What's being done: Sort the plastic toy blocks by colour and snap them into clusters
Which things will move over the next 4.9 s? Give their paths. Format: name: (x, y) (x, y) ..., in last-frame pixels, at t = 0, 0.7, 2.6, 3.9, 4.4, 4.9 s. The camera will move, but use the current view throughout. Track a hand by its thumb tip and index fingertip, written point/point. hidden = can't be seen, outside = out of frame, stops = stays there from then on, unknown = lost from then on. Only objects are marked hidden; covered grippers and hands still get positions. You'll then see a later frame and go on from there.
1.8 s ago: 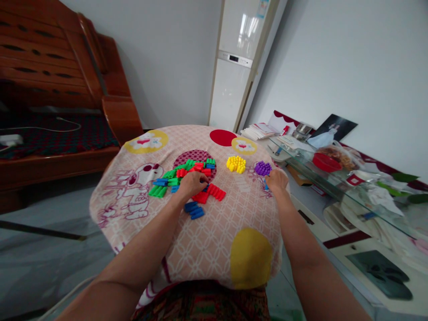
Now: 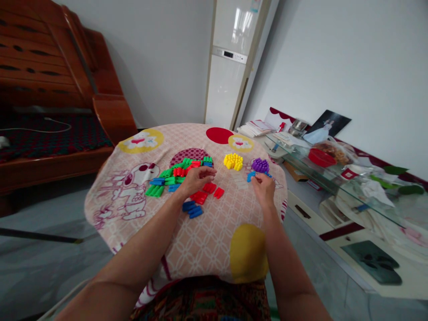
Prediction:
blue toy block: (251, 177) (262, 179) hidden hidden hidden hidden
blue toy block: (208, 164) (208, 164) (248, 184) (267, 182) hidden hidden
left hand: (216, 179)/(217, 174) (209, 171)/(210, 169) (192, 165)/(194, 162) (193, 166)/(195, 163) (192, 170)/(195, 167) (163, 182)/(158, 181)
right hand: (253, 178)/(251, 180) (258, 176)/(260, 178) (250, 188)/(248, 187) (273, 179)/(268, 184) (273, 185)/(269, 186) (274, 186)/(270, 188)

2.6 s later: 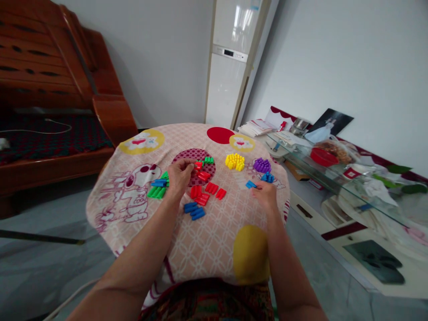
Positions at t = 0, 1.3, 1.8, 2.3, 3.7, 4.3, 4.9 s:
blue toy block: (251, 185) (270, 183) hidden hidden hidden hidden hidden
blue toy block: (159, 183) (159, 183) (159, 183) (158, 178) (257, 176) (262, 177) hidden
left hand: (194, 166)/(196, 163) (195, 167)/(197, 164) (194, 171)/(197, 168) (164, 183)/(159, 182) (218, 185)/(222, 183) (211, 179)/(214, 176) (201, 175)/(204, 173)
right hand: (252, 188)/(250, 187) (275, 179)/(271, 184) (276, 185)/(271, 186) (276, 186)/(272, 188) (258, 177)/(258, 177) (258, 177)/(259, 175) (225, 191)/(225, 195)

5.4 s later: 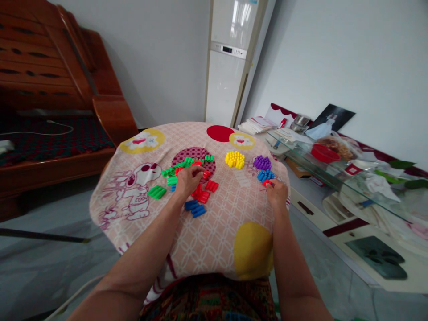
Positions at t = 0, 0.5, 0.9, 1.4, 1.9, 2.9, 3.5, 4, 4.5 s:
blue toy block: (191, 205) (191, 205) (191, 205) (188, 202) (223, 182) hidden hidden hidden hidden
blue toy block: (199, 210) (199, 210) (199, 210) (199, 210) (199, 210) (199, 210) (198, 214) (252, 169) (262, 168)
left hand: (202, 173)/(206, 171) (202, 173)/(206, 171) (197, 171)/(201, 168) (191, 168)/(195, 165) (192, 169)/(195, 165) (190, 168)/(194, 164) (182, 165)/(185, 161) stops
right hand: (268, 183)/(266, 183) (268, 181)/(268, 178) (209, 194)/(211, 196) (187, 206)/(193, 205) (224, 186)/(223, 186) (249, 176)/(247, 178) (197, 219)/(199, 216) (254, 169)/(252, 173) (264, 167)/(261, 167)

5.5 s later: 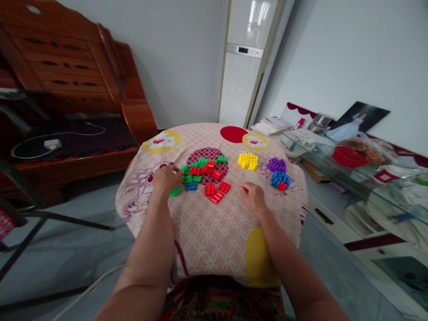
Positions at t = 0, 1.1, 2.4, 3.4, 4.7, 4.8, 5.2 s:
small red toy block: (282, 186) (282, 186) (282, 186) (282, 186) (240, 183) stops
blue toy block: (191, 186) (232, 186) (294, 182) hidden hidden hidden hidden
left hand: (183, 173)/(181, 172) (228, 189)/(236, 174) (224, 180)/(227, 174) (205, 167)/(208, 162) (187, 164)/(188, 157) stops
right hand: (243, 187)/(238, 188) (231, 191)/(226, 183) (296, 184)/(296, 182) (284, 185)/(284, 184) (290, 188)/(288, 185) (289, 188)/(287, 186) (294, 187)/(294, 186)

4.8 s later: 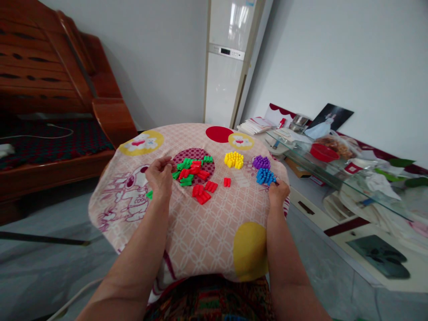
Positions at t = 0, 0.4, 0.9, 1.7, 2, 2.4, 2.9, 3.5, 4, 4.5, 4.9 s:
red toy block: (198, 191) (198, 191) (198, 191) (198, 191) (198, 191) (194, 189) (240, 171) (240, 174) stops
red toy block: hidden hidden hidden hidden hidden hidden (183, 174) (181, 168) (227, 167) (233, 174) (236, 174)
left hand: (170, 166)/(171, 159) (171, 166)/(172, 159) (171, 166)/(172, 159) (183, 170)/(186, 165) (181, 169)/(184, 164) (175, 168)/(178, 162) (172, 165)/(174, 160) (180, 168)/(182, 164) (224, 170)/(230, 168) (229, 173)/(233, 171) (233, 172)/(237, 171)
right hand: (273, 184)/(272, 182) (277, 182)/(277, 181) (271, 186)/(270, 183) (249, 185)/(247, 186) (221, 193)/(220, 196) (191, 195)/(191, 193) (239, 171)/(241, 171) (239, 177)/(239, 177) stops

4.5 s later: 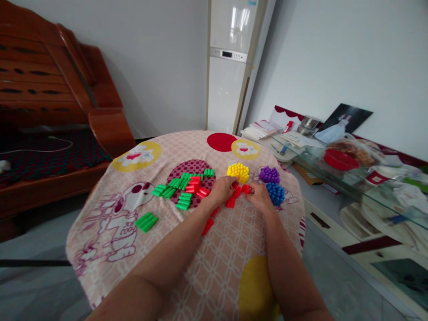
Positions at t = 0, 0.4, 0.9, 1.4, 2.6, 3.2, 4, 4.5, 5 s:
red toy block: (195, 180) (195, 180) (200, 181) (205, 182) (238, 191) (238, 191) (238, 191) hidden hidden
red toy block: (203, 193) (203, 193) (203, 193) (203, 193) (203, 193) (205, 191) (227, 185) (235, 190) (235, 192)
left hand: (233, 190)/(238, 186) (238, 188)/(242, 186) (205, 172)/(209, 166) (202, 181)/(202, 179) (231, 190)/(236, 184) (203, 195)/(208, 190) (229, 192)/(231, 188) (237, 198)/(233, 189) (213, 187)/(215, 179)

